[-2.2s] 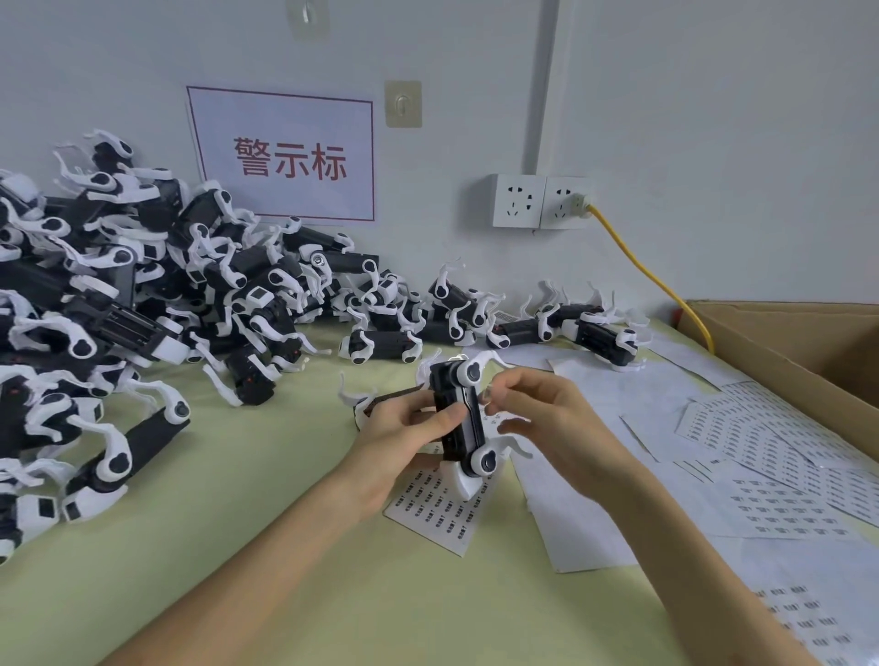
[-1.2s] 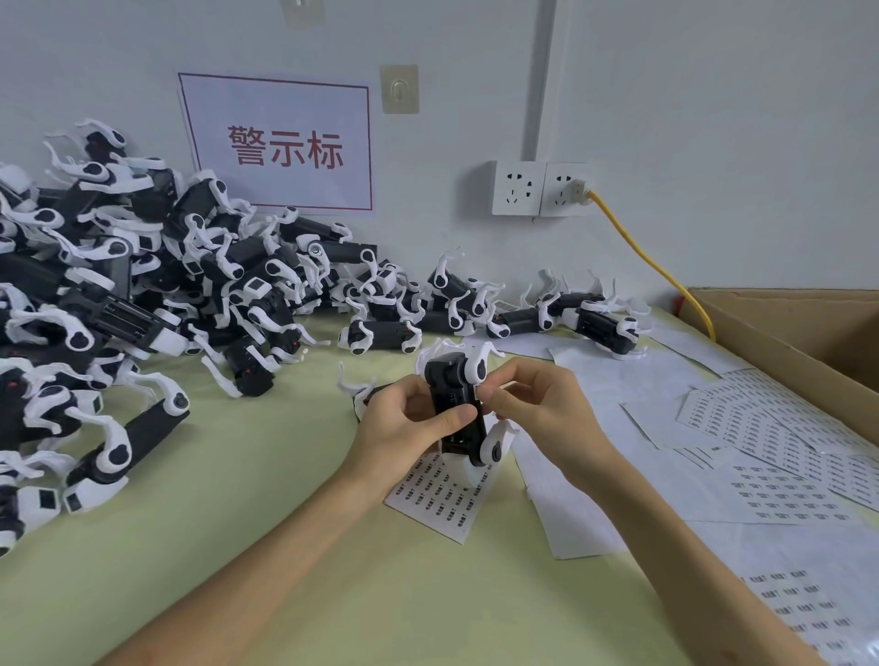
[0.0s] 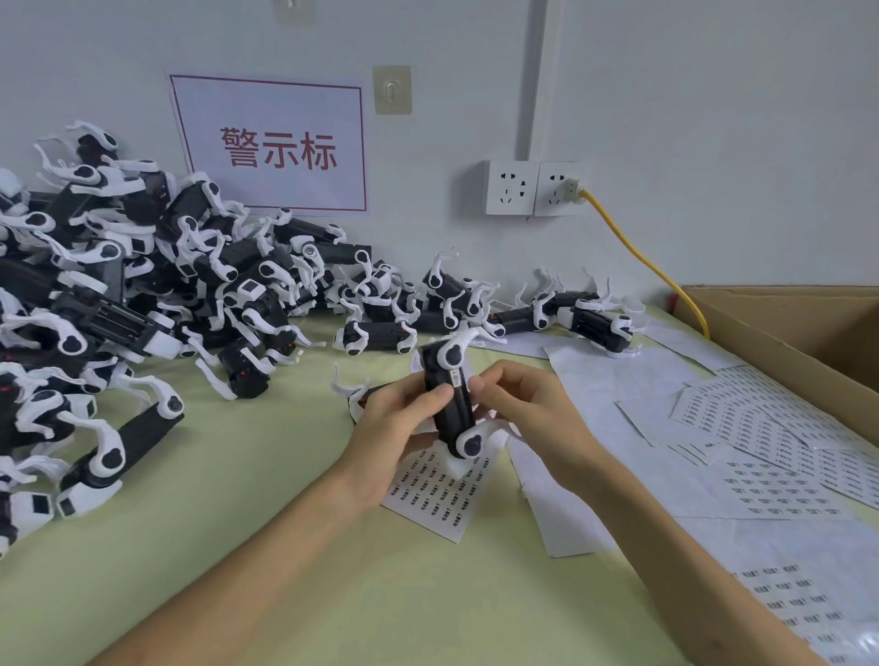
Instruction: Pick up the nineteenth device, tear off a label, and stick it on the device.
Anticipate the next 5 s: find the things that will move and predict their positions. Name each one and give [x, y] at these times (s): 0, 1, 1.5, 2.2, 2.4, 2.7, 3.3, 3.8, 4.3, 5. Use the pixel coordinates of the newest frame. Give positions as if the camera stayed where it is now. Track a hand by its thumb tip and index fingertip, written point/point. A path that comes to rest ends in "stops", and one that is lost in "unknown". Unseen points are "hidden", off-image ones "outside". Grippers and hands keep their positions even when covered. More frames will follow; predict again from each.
black and white robot dog toy: [452, 400] [420, 412] [416, 415] [409, 404] [414, 402] [413, 409] [426, 427] [446, 453] [569, 350] [757, 300]
black and white robot dog toy: [376, 400] [376, 400] [376, 400] [376, 400] [376, 400] [376, 400] [376, 400] [376, 400] [405, 392] [402, 400]
small printed label sticker: [457, 378] [423, 383] hidden hidden hidden hidden hidden hidden hidden hidden
left hand: [452, 390]/[467, 388] [441, 386]/[453, 392] [433, 388]/[445, 402] [439, 355]/[455, 394] [432, 364]/[451, 391] [438, 370]/[459, 396] [446, 399]/[472, 426] [478, 426]/[484, 445] [416, 391]/[418, 371] [388, 412]/[395, 372]
right hand: [465, 380]/[472, 402] [460, 421]/[449, 405] [456, 426]/[444, 416] [476, 400]/[466, 404] [484, 393]/[475, 398] [487, 389]/[475, 392] [497, 357]/[465, 336] [477, 386]/[461, 411] [580, 338]/[560, 357] [629, 344]/[635, 315]

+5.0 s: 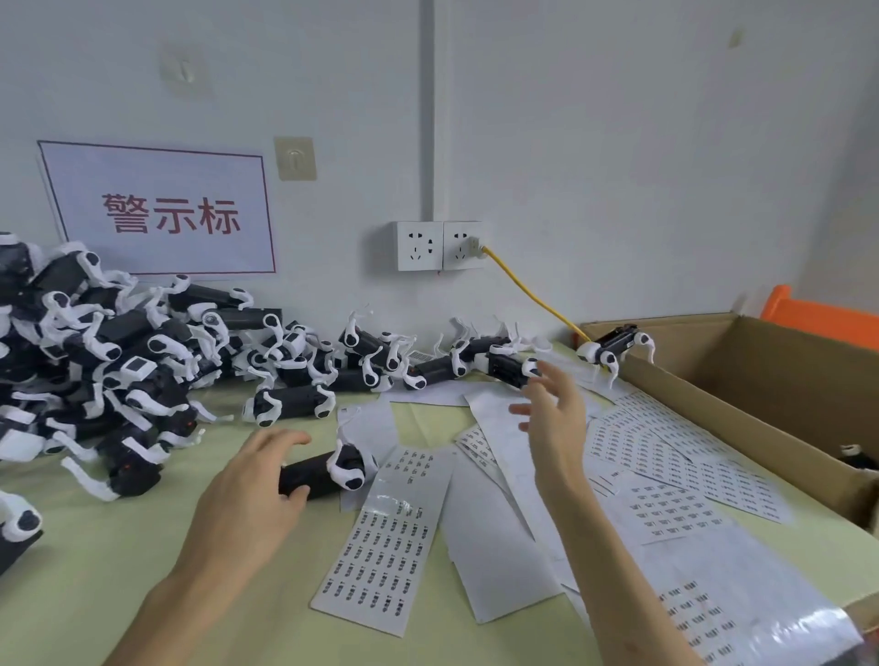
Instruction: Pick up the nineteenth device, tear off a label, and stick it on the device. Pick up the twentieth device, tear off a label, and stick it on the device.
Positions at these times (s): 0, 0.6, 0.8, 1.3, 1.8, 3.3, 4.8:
black and white robot dog toy: [614, 345] [614, 345] [618, 347] [625, 350] [633, 326] hidden hidden
black and white robot dog toy: [316, 475] [321, 475] [323, 475] [325, 470] [323, 471] [292, 429] [353, 455]
left hand: [303, 488]/[309, 444] [306, 503]/[319, 469] [305, 507]/[316, 478] [315, 495]/[316, 471] [308, 505]/[315, 484] [294, 410]/[335, 430] [380, 486]/[389, 468]
right hand: [534, 389]/[536, 361] [536, 359]/[557, 330] [578, 340]/[584, 304] [631, 373]/[626, 346] [635, 357]/[639, 318] [336, 440]/[328, 435] [363, 426]/[344, 440]

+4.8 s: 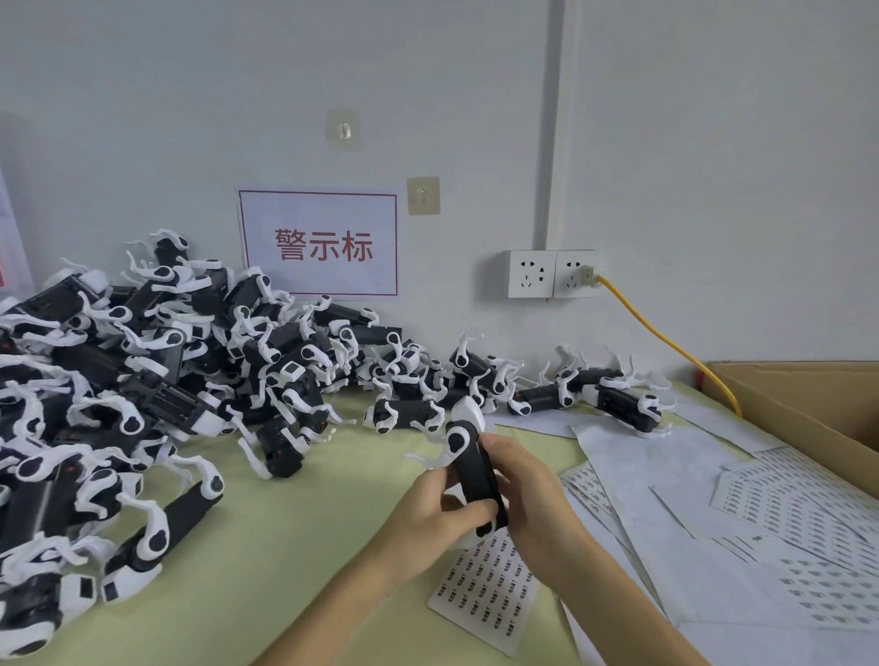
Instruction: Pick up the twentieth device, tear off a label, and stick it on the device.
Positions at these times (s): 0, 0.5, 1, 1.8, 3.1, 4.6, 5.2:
black and white robot dog toy: [474, 470] [440, 451] [422, 467] [431, 477] [439, 478] [435, 481] [432, 464]
white sheet of printed labels: [492, 579] [492, 579] [493, 569] [498, 559] [478, 582] [444, 576] [443, 573]
left hand: [496, 504]/[503, 488] [453, 433]/[462, 455] [439, 447]/[441, 459] [449, 461]/[455, 478] [464, 474]/[466, 477] [467, 475]/[454, 475] [459, 452]/[476, 447]
right hand: [481, 444]/[461, 454] [471, 475]/[449, 434] [501, 515]/[509, 455] [482, 501]/[485, 456] [462, 468]/[463, 466] [504, 437]/[499, 433] [509, 445]/[490, 419]

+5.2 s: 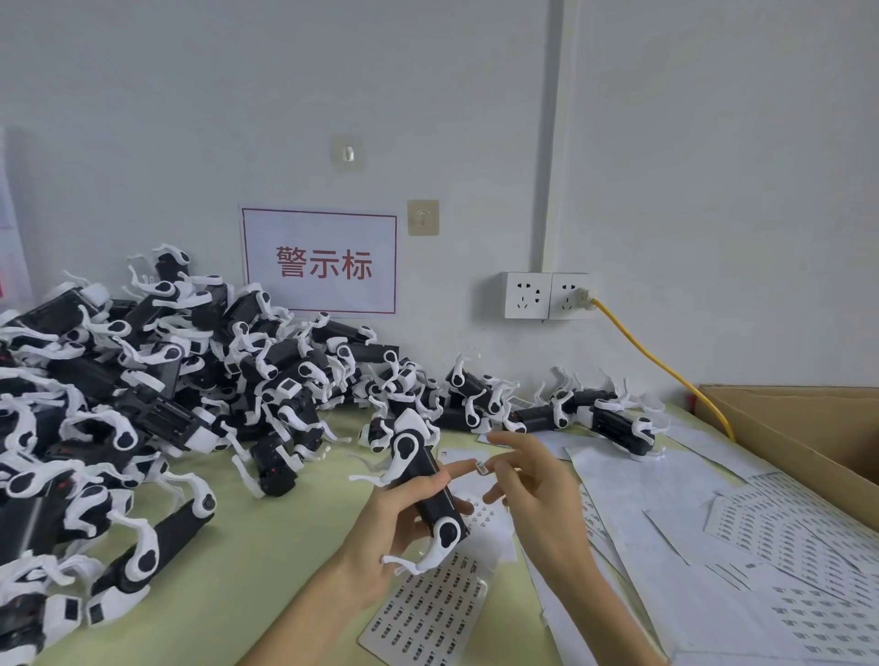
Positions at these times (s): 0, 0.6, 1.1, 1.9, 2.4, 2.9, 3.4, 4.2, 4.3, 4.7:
black and white robot dog toy: [427, 486] [430, 487] [432, 482] [468, 442] [468, 485] [449, 482] [446, 490] stops
left hand: [455, 474]/[471, 469] [457, 476]/[471, 470] [458, 479]/[458, 462] [467, 501]/[461, 456] [438, 453]/[494, 494] [464, 483]/[470, 479] [436, 473]/[480, 469] [462, 489]/[475, 461] [462, 491]/[475, 463] [469, 495]/[477, 465]
right hand: [504, 467]/[485, 441] [479, 463]/[482, 468] [479, 471]/[482, 481] [507, 432]/[481, 451] [498, 440]/[496, 441] [558, 431]/[540, 436] [483, 469]/[482, 477] [472, 467]/[470, 484] stops

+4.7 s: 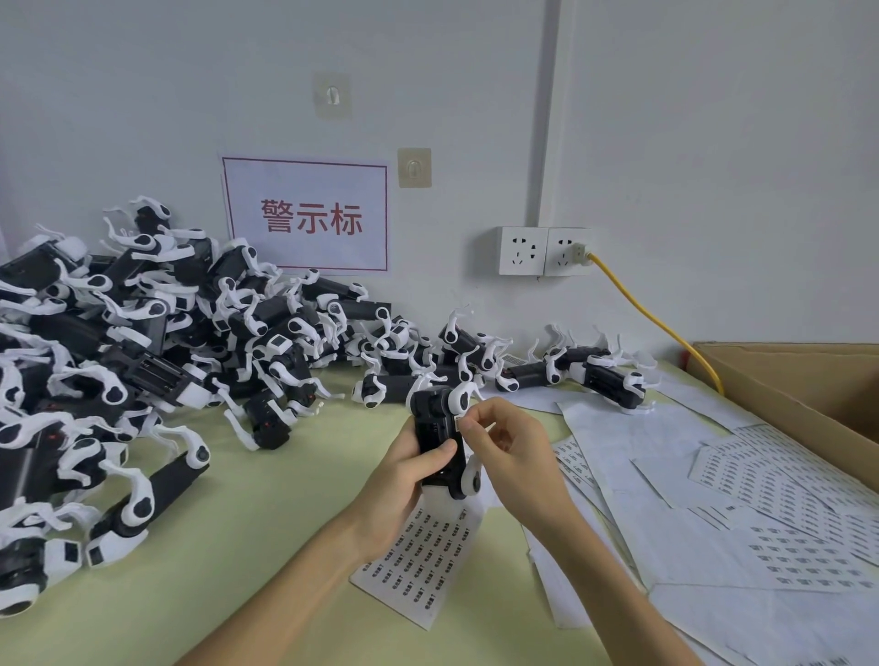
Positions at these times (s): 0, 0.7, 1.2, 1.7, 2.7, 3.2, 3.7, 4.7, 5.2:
black and white robot dog toy: [442, 438] [443, 439] [440, 442] [407, 438] [414, 434] [413, 437] [414, 436] [414, 441] [434, 462]
left hand: [459, 443]/[468, 415] [458, 448]/[464, 415] [456, 444]/[464, 423] [420, 399]/[437, 430] [405, 402]/[436, 417] [411, 402]/[433, 416] [406, 409]/[430, 419] [417, 414]/[421, 427] [424, 402]/[435, 448]
right hand: [460, 417]/[461, 431] [462, 419]/[463, 435] [453, 418]/[481, 450] [427, 444]/[433, 455] [421, 451]/[430, 459] [422, 452]/[430, 457] [429, 448]/[431, 460] [436, 447]/[435, 446] [469, 414]/[453, 427]

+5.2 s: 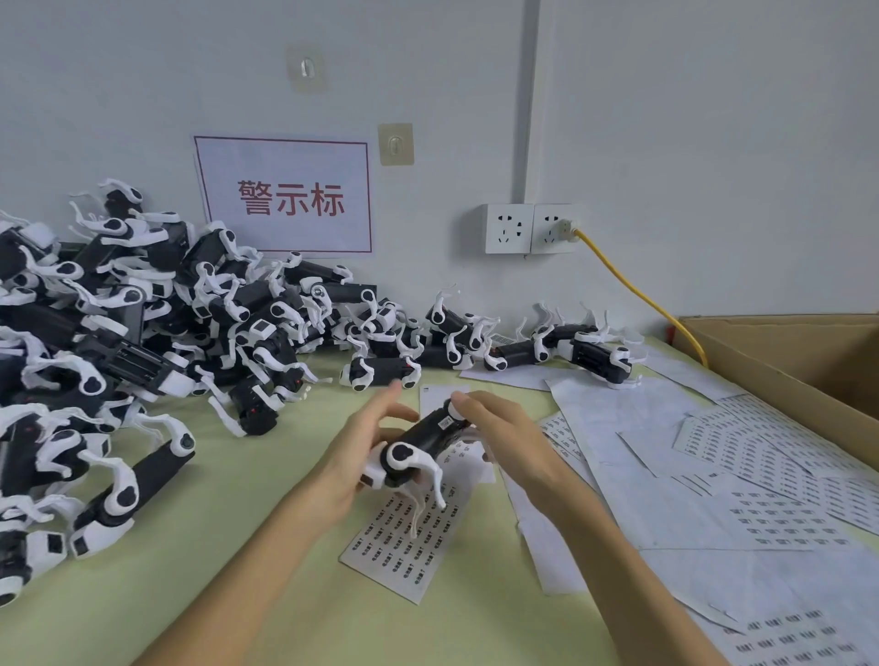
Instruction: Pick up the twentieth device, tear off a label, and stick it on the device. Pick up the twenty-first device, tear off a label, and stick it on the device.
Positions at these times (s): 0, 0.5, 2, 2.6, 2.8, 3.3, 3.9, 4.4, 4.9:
black and white robot dog toy: [422, 441] [470, 383] hidden hidden hidden hidden hidden hidden hidden
black and white robot dog toy: [382, 371] [382, 371] [378, 376] [400, 332] [403, 364] [411, 387] [436, 397] [453, 412] [416, 388]
left hand: [410, 382]/[423, 427] [346, 387]/[361, 392] [423, 440]/[425, 448] [395, 386]/[421, 382] [384, 365]/[434, 367] [401, 378]/[445, 385] [434, 401]/[457, 387] [444, 412]/[471, 403] [408, 383]/[445, 381]
right hand: [455, 392]/[440, 406] [500, 373]/[472, 394] [410, 375]/[397, 380] [450, 319]/[442, 310] [447, 370]/[431, 355] [444, 372]/[432, 355] [433, 383]/[435, 370] [453, 375]/[457, 387] [449, 394]/[431, 367]

